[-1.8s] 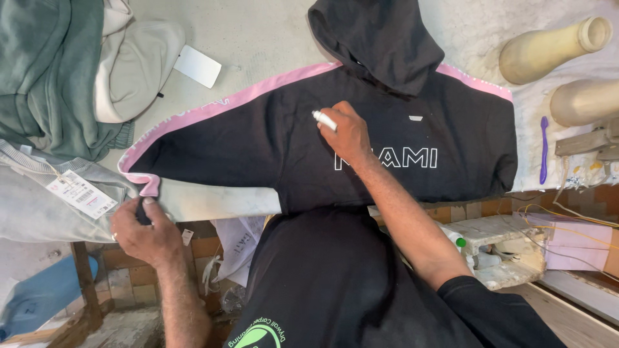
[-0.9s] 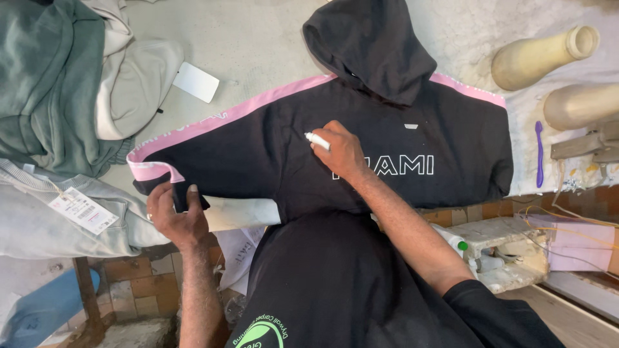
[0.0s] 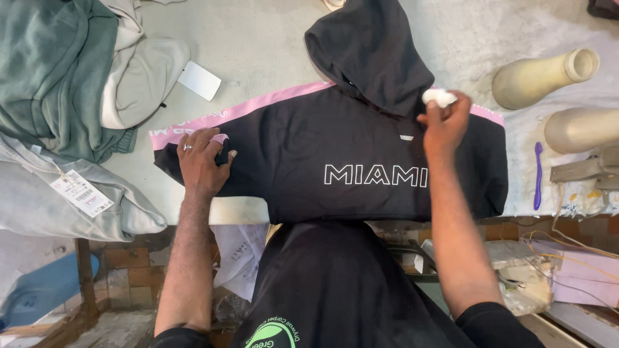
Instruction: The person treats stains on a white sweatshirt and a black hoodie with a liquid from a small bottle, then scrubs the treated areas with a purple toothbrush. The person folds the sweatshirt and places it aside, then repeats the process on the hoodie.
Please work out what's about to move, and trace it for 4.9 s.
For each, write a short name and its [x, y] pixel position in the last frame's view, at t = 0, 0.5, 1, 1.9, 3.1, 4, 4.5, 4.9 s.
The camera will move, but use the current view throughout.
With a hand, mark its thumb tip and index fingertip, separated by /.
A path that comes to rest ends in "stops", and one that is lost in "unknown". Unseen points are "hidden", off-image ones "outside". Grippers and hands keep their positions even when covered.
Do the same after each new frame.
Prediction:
black hoodie with pink stripes and MIAMI print: [353, 140] [356, 141] [357, 142] [357, 139] [363, 138] [360, 135] [370, 130] [365, 135]
small white dropper bottle: [438, 98] [306, 142] [293, 141] [295, 91] [292, 56] stops
left hand: [233, 154]/[223, 145] [224, 166]/[221, 150] [225, 167]/[223, 152] [229, 168]/[227, 150] [276, 138]/[281, 117] [273, 116]/[273, 106] [290, 171]/[308, 158] [300, 147]/[311, 132]
right hand: [429, 102]/[443, 92] [305, 146]/[304, 132] [296, 146]/[291, 137] [291, 99]/[293, 84] [310, 173]/[330, 122] [313, 175]/[329, 121] stops

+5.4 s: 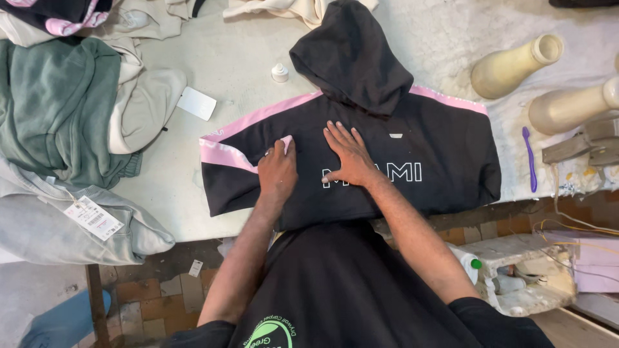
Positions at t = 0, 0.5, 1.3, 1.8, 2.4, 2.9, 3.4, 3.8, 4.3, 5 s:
black hoodie with pink stripes and MIAMI print: [353, 140] [354, 141] [337, 142] [332, 144] [336, 145] [330, 145] [328, 147] [332, 145] [331, 140] [336, 159]
small white sticker: [396, 135] [396, 135] [396, 135] [383, 135] [383, 138] [385, 139] [392, 137] [438, 152] [496, 170] hidden
left hand: [286, 167]/[289, 149] [281, 149]/[292, 128] [362, 109]/[358, 93] [357, 112]/[351, 103] [365, 120]/[354, 106] [364, 117]/[357, 110] [359, 116]/[356, 111] [358, 116]/[355, 109] [350, 116]/[342, 113] [348, 132]/[334, 131]
right hand: [324, 182]/[329, 129] [333, 187]/[339, 153] [386, 124]/[383, 118] [368, 136]/[369, 134] [374, 141]/[378, 142] [381, 136]/[387, 135] [384, 146]/[389, 143] [377, 139]/[383, 139] [487, 174]/[484, 171] [537, 198]/[532, 201]

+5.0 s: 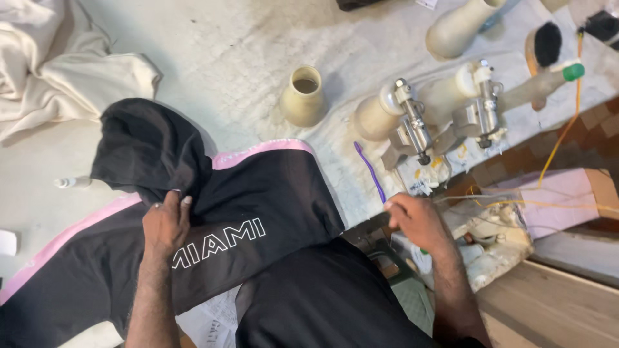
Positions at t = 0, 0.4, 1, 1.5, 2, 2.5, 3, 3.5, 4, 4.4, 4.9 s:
black hoodie with pink stripes and MIAMI print: [189, 232] [205, 257] [227, 282] [248, 213] [263, 183] [258, 189] [257, 187] [259, 197] [251, 195] [243, 200] [244, 206]
cream open-necked plastic container: [305, 98] [301, 96] [195, 155] [195, 155] hidden hidden hidden hidden hidden hidden hidden
metal spray gun with cream tank: [399, 121] [399, 121] [399, 121] [399, 121] [399, 121] [399, 121] [399, 121] [399, 121] [403, 124] [345, 228] [340, 232]
left hand: [192, 201]/[179, 203] [217, 282]/[207, 267] [310, 313]/[312, 292] [244, 156]/[232, 150] [241, 105]/[250, 112] [235, 123]/[226, 119] [230, 107]/[251, 101] [283, 126]/[253, 104] [282, 132]/[248, 110] [292, 153]/[264, 128] [297, 159]/[271, 137]
right hand: [389, 206]/[389, 209] [288, 97]/[307, 60] [271, 163]/[270, 111] [317, 146]/[300, 137] [295, 99]/[285, 98] [267, 108]/[263, 104] [258, 102]/[266, 97] [353, 164]/[357, 156] [391, 154]/[401, 140] [349, 260]/[359, 241] [337, 261]/[352, 239]

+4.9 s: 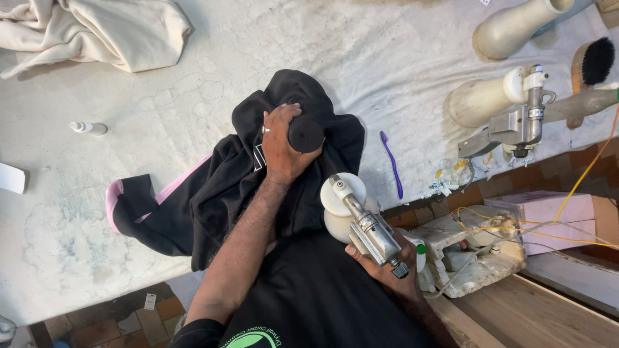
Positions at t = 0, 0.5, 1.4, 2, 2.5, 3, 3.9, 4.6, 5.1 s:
black hoodie with pink stripes and MIAMI print: [261, 179] [261, 176] [260, 179] [262, 179] [262, 179] [276, 174] [272, 175] [279, 207] [261, 266]
metal spray gun with cream tank: [360, 220] [361, 216] [365, 210] [366, 209] [370, 208] [405, 182] [442, 79] stops
left hand: [321, 140]/[300, 112] [319, 137]/[297, 109] [312, 141]/[282, 114] [310, 143]/[282, 115] [306, 133]/[275, 106] [260, 105]/[241, 83] [315, 108]/[314, 91] [175, 204]/[173, 174] [22, 329]/[20, 316]
right hand: [347, 248]/[365, 228] [348, 247]/[364, 229] [351, 241]/[367, 226] [350, 241]/[366, 227] [355, 239]/[369, 227] [391, 219]/[400, 208] [378, 157]/[396, 129] [371, 215]/[361, 180] [398, 242]/[372, 214]

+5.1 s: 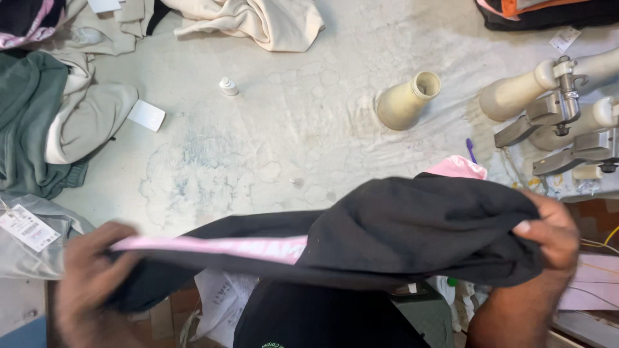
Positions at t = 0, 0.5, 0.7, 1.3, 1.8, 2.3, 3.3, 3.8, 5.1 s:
black hoodie with pink stripes and MIAMI print: [358, 237] [270, 190] [280, 190] [282, 202] [296, 241] [285, 184] [292, 179] [274, 182] [298, 212]
left hand: [145, 247]/[144, 236] [170, 199]/[161, 177] [216, 176]/[209, 150] [262, 214]/[269, 196] [182, 201]/[170, 205] [299, 191]/[294, 165] [63, 220]/[41, 234] [69, 223]/[56, 213] [217, 306]/[225, 300]
right hand: [516, 219]/[485, 196] [351, 214]/[346, 202] [381, 195]/[378, 180] [380, 153]/[385, 155] [443, 223]/[444, 220] [430, 167]/[432, 166] [543, 242]/[549, 246] [336, 271]/[335, 256] [384, 283]/[373, 267]

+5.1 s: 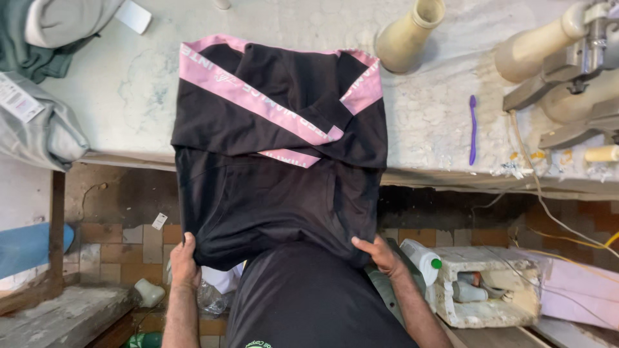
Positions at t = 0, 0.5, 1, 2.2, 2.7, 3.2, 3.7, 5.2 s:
black hoodie with pink stripes and MIAMI print: [280, 150] [281, 97] [280, 107] outside outside outside outside hidden
left hand: [190, 228]/[200, 226] [178, 86]/[171, 78] [209, 134]/[181, 132] outside [321, 23]/[310, 16] [273, 148]/[263, 146] [261, 122]/[257, 112] outside
right hand: [357, 238]/[352, 223] [380, 113]/[378, 95] [365, 157]/[378, 155] outside outside outside [524, 63]/[534, 29] [342, 137]/[354, 121]

